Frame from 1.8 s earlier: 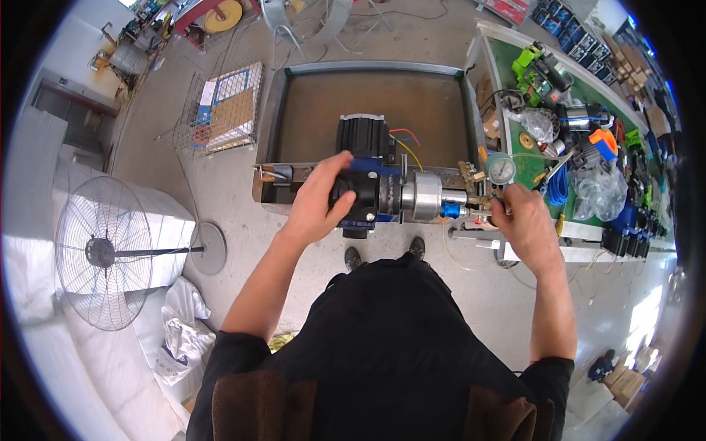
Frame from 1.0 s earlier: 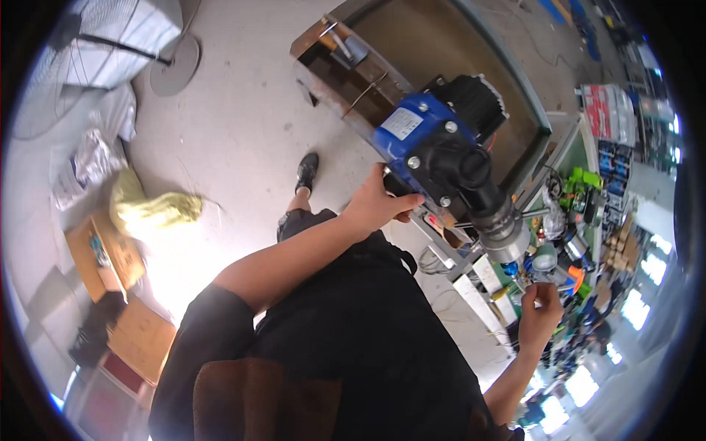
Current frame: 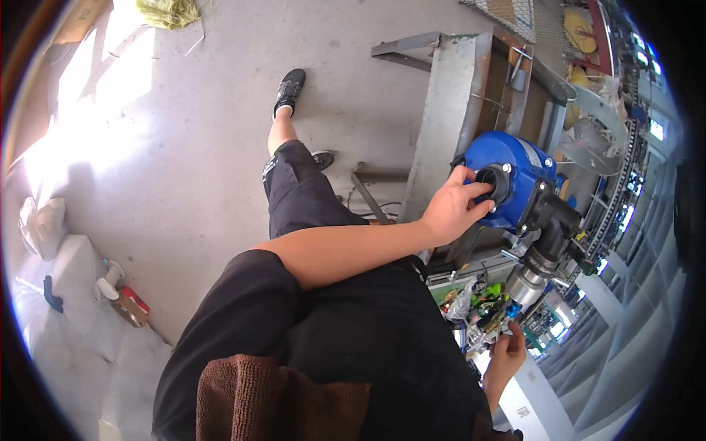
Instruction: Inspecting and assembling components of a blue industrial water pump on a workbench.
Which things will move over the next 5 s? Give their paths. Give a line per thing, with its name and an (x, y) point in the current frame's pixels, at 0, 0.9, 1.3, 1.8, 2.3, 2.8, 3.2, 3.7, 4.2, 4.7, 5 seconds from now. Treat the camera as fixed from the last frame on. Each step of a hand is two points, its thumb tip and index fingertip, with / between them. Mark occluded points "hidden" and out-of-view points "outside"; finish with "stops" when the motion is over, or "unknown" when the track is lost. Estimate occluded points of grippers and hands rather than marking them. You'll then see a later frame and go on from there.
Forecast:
left hand: (488, 207)/(487, 185) (489, 205)/(488, 190) (493, 197)/(485, 187) (493, 191)/(479, 175) (491, 189)/(485, 182) (495, 166)/(486, 155) (488, 148)/(475, 144) (485, 136)/(470, 136) stops
right hand: (503, 337)/(508, 323) (494, 330)/(497, 325) (492, 334)/(493, 330) (491, 331)/(491, 330) (491, 331)/(491, 330) (488, 328)/(489, 326) (472, 325)/(474, 313) (468, 330)/(466, 309) (465, 339)/(476, 311) (466, 334)/(471, 319) (462, 343)/(465, 331)

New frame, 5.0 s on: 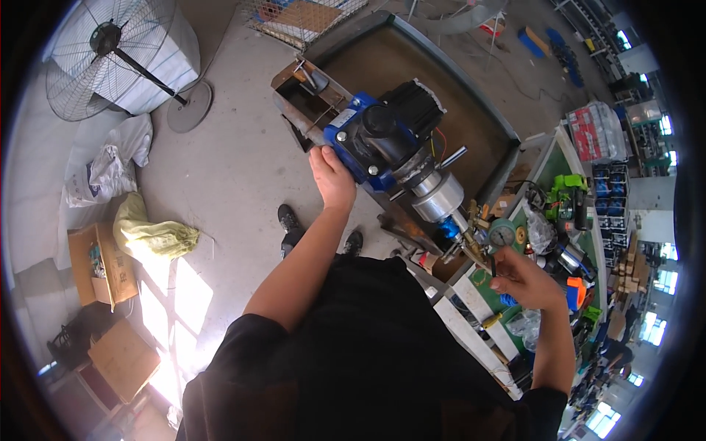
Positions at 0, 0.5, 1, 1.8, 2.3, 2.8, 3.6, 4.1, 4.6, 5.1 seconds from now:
black air inlet valve lever: (492, 265) (485, 257) (495, 253) (540, 255) (569, 257) (569, 262) (571, 265) (565, 262) (559, 262) (542, 258)
left hand: (325, 147)/(330, 153) (323, 147)/(328, 153) (333, 145)/(336, 150) (365, 178)/(346, 137) (347, 167)/(338, 152) (365, 175)/(347, 158) (365, 169)/(348, 155) (367, 169)/(349, 157) (365, 170)/(350, 155) (363, 167)/(350, 150)
right hand: (489, 284)/(496, 268) (475, 276)/(492, 258) (478, 261)/(492, 235) (545, 254)/(568, 239) (559, 237)/(576, 236) (559, 244)/(579, 240) (561, 244)/(579, 246) (554, 236)/(573, 242) (550, 235)/(567, 245) (529, 237)/(555, 237)

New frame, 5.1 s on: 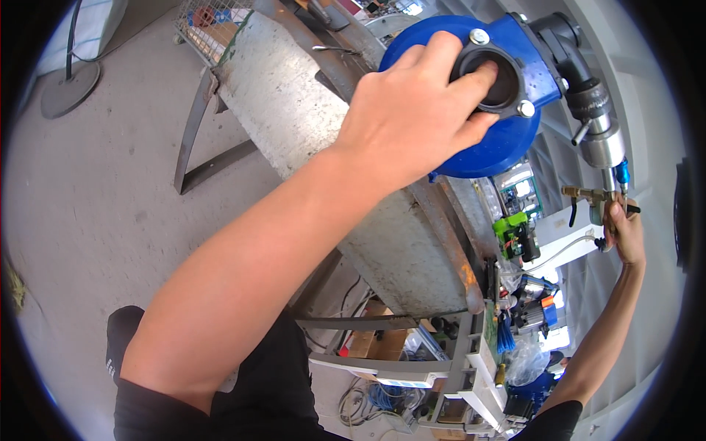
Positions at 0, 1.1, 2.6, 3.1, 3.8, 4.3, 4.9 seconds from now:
black lever of brass vent valve: (572, 213) (572, 213) (564, 201) hidden hidden hidden hidden
left hand: (479, 118)/(484, 72) (519, 85)/(551, 66) (524, 78)/(558, 69) (517, 116)/(558, 62) (472, 80)/(536, 47) (475, 67)/(528, 14) (473, 104)/(461, 53)
right hand: (615, 205)/(609, 212) (621, 189)/(605, 208) (580, 176)/(556, 180) (585, 167)/(561, 182) (586, 165)/(568, 184) stops

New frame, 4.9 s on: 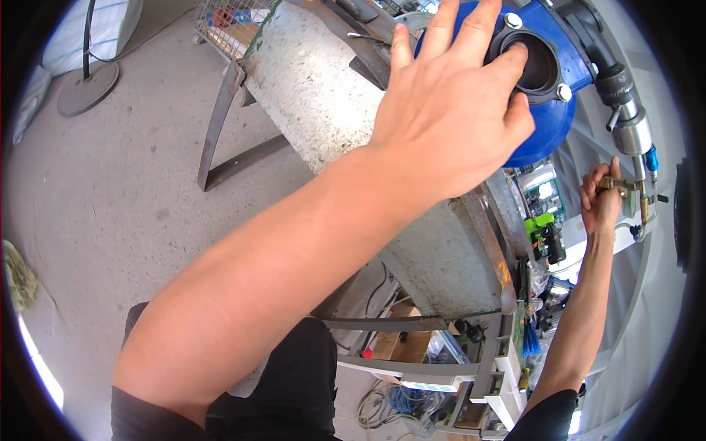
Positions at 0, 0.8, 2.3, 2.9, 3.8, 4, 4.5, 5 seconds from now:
left hand: (511, 91)/(496, 39) (514, 38)/(502, 32) (497, 4)/(533, 38) (540, 31)/(569, 110) (575, 66)/(562, 119) (472, 10)/(539, 47) (464, 16)/(551, 19) outside

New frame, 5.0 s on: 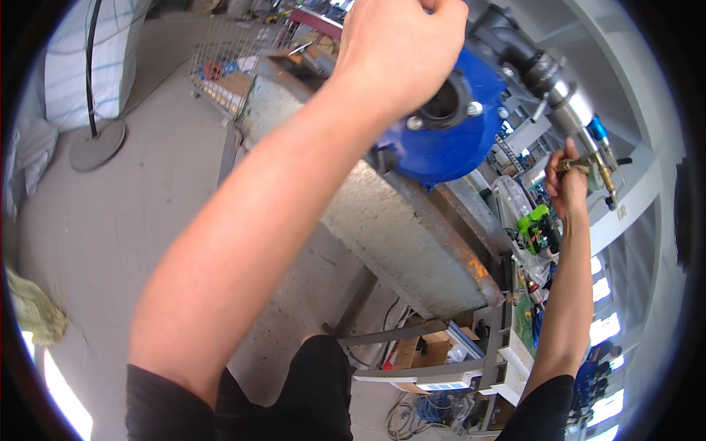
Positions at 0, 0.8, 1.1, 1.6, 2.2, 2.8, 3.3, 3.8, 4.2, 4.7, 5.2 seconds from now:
black lever of brass vent valve: hidden (560, 173) (561, 175) (568, 185) stops
left hand: (448, 0)/outside (499, 62)/(529, 38) (495, 61)/(520, 38) (504, 62)/(523, 36) (525, 71)/(521, 38) (529, 77)/(534, 47) unknown
right hand: (571, 140)/(555, 161) (558, 140)/(542, 161) (558, 154)/(545, 159) (569, 180)/(560, 173) (640, 147)/(621, 157) (639, 169)/(626, 176) (632, 182)/(623, 192) (634, 177)/(621, 184) (632, 170)/(622, 182) stops

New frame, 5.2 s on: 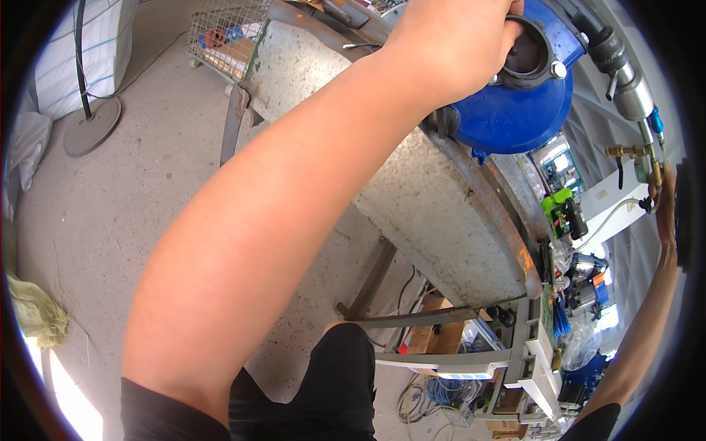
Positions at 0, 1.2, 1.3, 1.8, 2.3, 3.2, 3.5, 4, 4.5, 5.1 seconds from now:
left hand: (511, 24)/(507, 8) (486, 30)/(494, 12) (484, 29)/(492, 12) (500, 36)/(499, 15) (502, 28)/(523, 16) (516, 37)/(515, 5) (510, 32)/(509, 4) (507, 33)/outside (491, 26)/outside (497, 21)/outside
right hand: (665, 167)/(654, 177) (661, 162)/(655, 185) (659, 156)/(658, 183) (668, 166)/(659, 153) (666, 170)/(657, 153) (639, 150)/(649, 153) (641, 148)/(647, 153) (641, 147)/(647, 150) (645, 144)/(651, 144) (646, 146)/(651, 144)

